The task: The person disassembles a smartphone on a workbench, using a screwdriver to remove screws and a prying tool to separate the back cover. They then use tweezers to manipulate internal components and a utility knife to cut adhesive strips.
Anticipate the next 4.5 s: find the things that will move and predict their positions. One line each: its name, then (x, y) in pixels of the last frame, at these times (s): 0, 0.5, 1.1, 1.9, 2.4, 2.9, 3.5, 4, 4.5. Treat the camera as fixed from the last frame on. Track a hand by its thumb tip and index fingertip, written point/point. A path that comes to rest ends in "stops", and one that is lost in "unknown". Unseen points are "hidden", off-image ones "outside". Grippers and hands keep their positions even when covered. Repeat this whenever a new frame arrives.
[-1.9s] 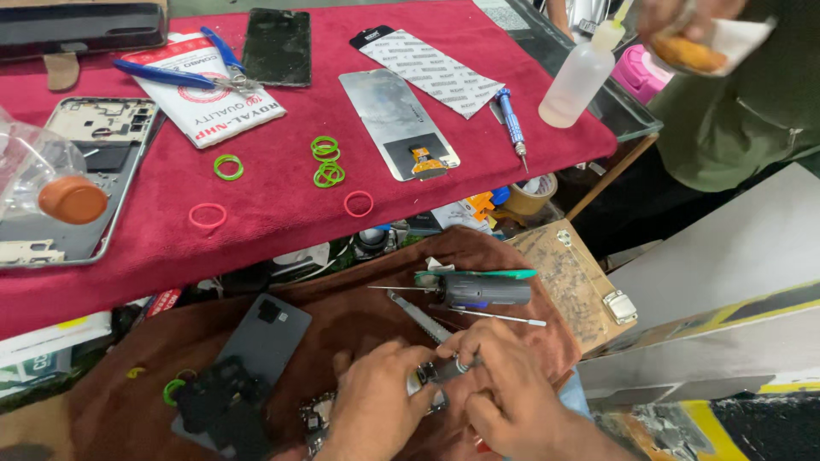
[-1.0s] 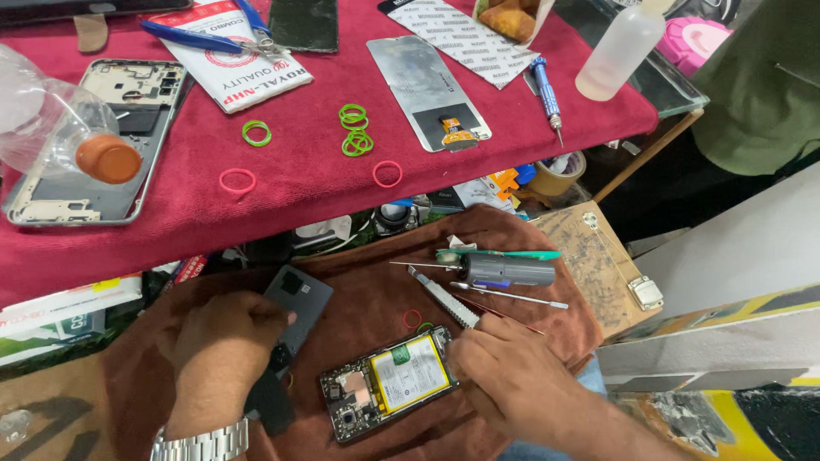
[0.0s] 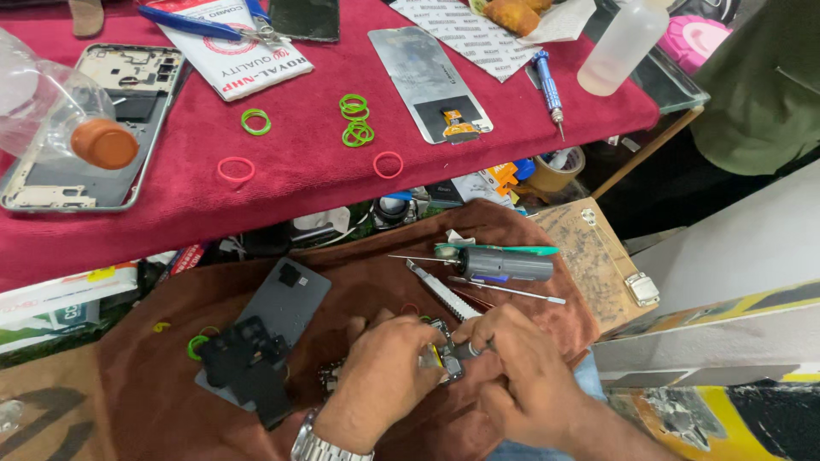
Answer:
opened smartphone with yellow-edged battery: (391, 369) (398, 368) (398, 368) (391, 366) (398, 367) (398, 367) (398, 362) (414, 353) (395, 361)
gray precision screwdriver: (466, 348) (489, 333) (477, 340) (476, 346) (497, 352) (491, 359) (481, 364) (487, 361) (493, 358)
left hand: (436, 371)/(436, 351) (339, 297)/(322, 304) (302, 299)/(284, 298) (456, 363)/(458, 349) (323, 280)/(310, 280) (370, 311)/(359, 271) (444, 378)/(440, 314) (444, 383)/(441, 306) (464, 383)/(462, 356)
right hand: (492, 380)/(479, 348) (489, 339)/(500, 328) (475, 364)/(478, 335) (509, 371)/(494, 342) (497, 361)/(509, 347) (477, 370)/(497, 362) (482, 389)/(475, 352) (486, 374)/(495, 353) (525, 385)/(512, 352)

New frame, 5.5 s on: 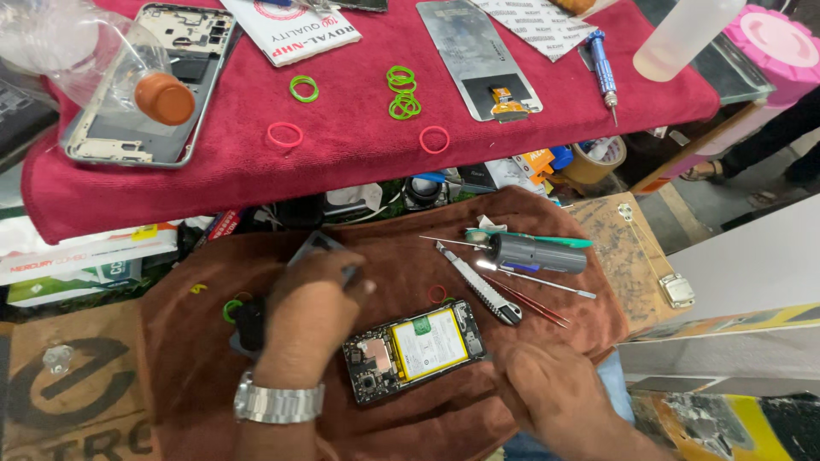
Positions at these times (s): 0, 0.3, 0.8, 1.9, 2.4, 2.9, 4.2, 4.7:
opened smartphone with yellow-edged battery: (414, 352) (416, 354) (411, 353) (413, 351) (412, 351) (413, 351) (440, 349) (494, 380)
gray precision screwdriver: (497, 361) (495, 358) (492, 355) (490, 360) (499, 353) (496, 353) (584, 306) (584, 306)
white and black utility knife: (479, 283) (479, 283) (479, 283) (479, 283) (479, 283) (479, 283) (486, 282) (762, 338)
left hand: (372, 293)/(363, 267) (470, 372)/(469, 331) (477, 374)/(462, 336) (480, 372)/(463, 338) (470, 370)/(465, 339) (491, 379)/(470, 343) (464, 388)/(455, 305) (514, 355)/(495, 313)
right hand: (491, 379)/(499, 366) (502, 387)/(498, 356) (493, 378)/(495, 349) (508, 386)/(496, 347) (498, 372)/(501, 347) (505, 380)/(506, 347) (505, 315)/(495, 278) (731, 394)/(677, 326)

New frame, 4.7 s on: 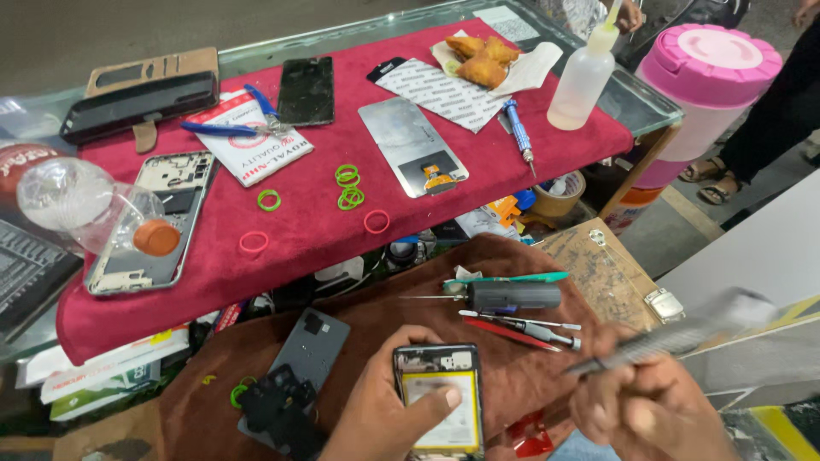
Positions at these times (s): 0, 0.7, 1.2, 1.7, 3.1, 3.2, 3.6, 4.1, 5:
opened smartphone with yellow-edged battery: (439, 416) (496, 440) (491, 439) (495, 440) (483, 435) (485, 439) (491, 440) stops
white and black utility knife: (673, 336) (607, 439) (598, 444) (594, 448) (646, 447) (657, 423) (655, 437) (646, 437) (643, 438)
small black phone speaker cover: (437, 360) (467, 418) (461, 418) (464, 419) (466, 391) (469, 395) (478, 401) stops
left hand: (453, 390)/(444, 354) (518, 431)/(507, 369) (508, 430)/(500, 372) (509, 436)/(504, 370) (486, 421)/(481, 362) (489, 428)/(488, 369) (497, 431)/(494, 372) (498, 426)/(493, 371) (492, 417)/(493, 376)
right hand: (643, 394)/(594, 339) outside/(604, 421) outside/(583, 428) (595, 449)/(579, 419) (579, 441)/(576, 410) (603, 440)/(583, 406) (592, 442)/(585, 417) (581, 438)/(578, 414) (589, 440)/(575, 422)

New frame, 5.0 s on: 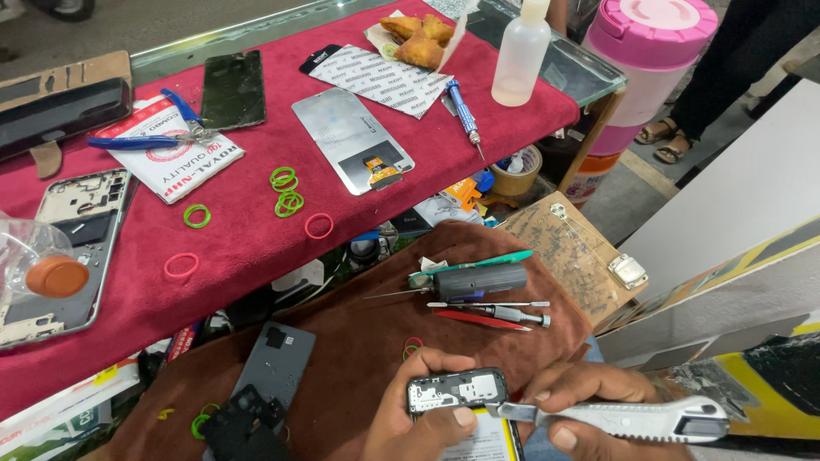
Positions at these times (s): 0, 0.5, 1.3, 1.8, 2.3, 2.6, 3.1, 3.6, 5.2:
opened smartphone with yellow-edged battery: (466, 438) (459, 433) (472, 443) (499, 456) (491, 459) (488, 453) (481, 450) (494, 456) (449, 423)
white and black utility knife: (612, 419) (553, 404) (498, 416) (535, 407) (537, 415) (544, 410) (601, 369) (532, 391) (337, 278)
small black phone speaker cover: (456, 389) (452, 385) (459, 400) (522, 419) (518, 406) (523, 399) (541, 330) (495, 365) (416, 376)
left hand: (462, 416)/(463, 370) (464, 402)/(459, 366) (478, 430)/(472, 382) (509, 444)/(479, 377) (501, 439)/(478, 377) (490, 439)/(472, 377) (472, 443)/(489, 394) (461, 448)/(500, 423) (454, 438)/(483, 424)
right hand: (562, 424)/(548, 407) (504, 414)/(511, 387) (492, 439)/(486, 417) (522, 422)/(550, 421) (514, 428)/(538, 407) (521, 416)/(543, 386) (546, 363)/(564, 324) (503, 398)/(513, 364) (342, 279)/(337, 238)

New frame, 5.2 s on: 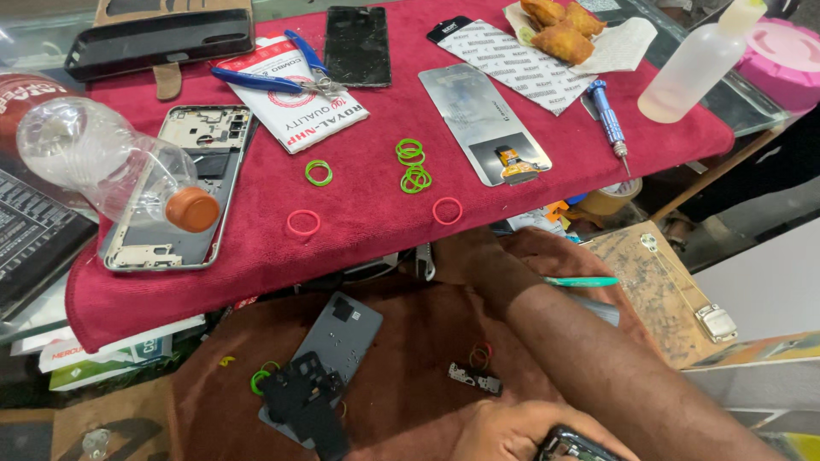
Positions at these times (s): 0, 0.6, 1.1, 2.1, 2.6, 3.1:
opened smartphone with yellow-edged battery: (574, 448) (552, 448) (524, 351) (544, 395) (407, 369) (464, 398)
white and black utility knife: (425, 261) (502, 285) (717, 457) outside (579, 388) (533, 357)
left hand: outside/(614, 458) (520, 387)/(547, 368) (457, 361)/(448, 317) (558, 408)/(547, 350) (411, 338)/(400, 316) (466, 353)/(454, 330)
right hand: (419, 263)/(419, 219) (482, 284)/(495, 239) (609, 404)/(628, 381) (815, 370)/(750, 331) (541, 371)/(523, 344) (600, 365)/(598, 341)

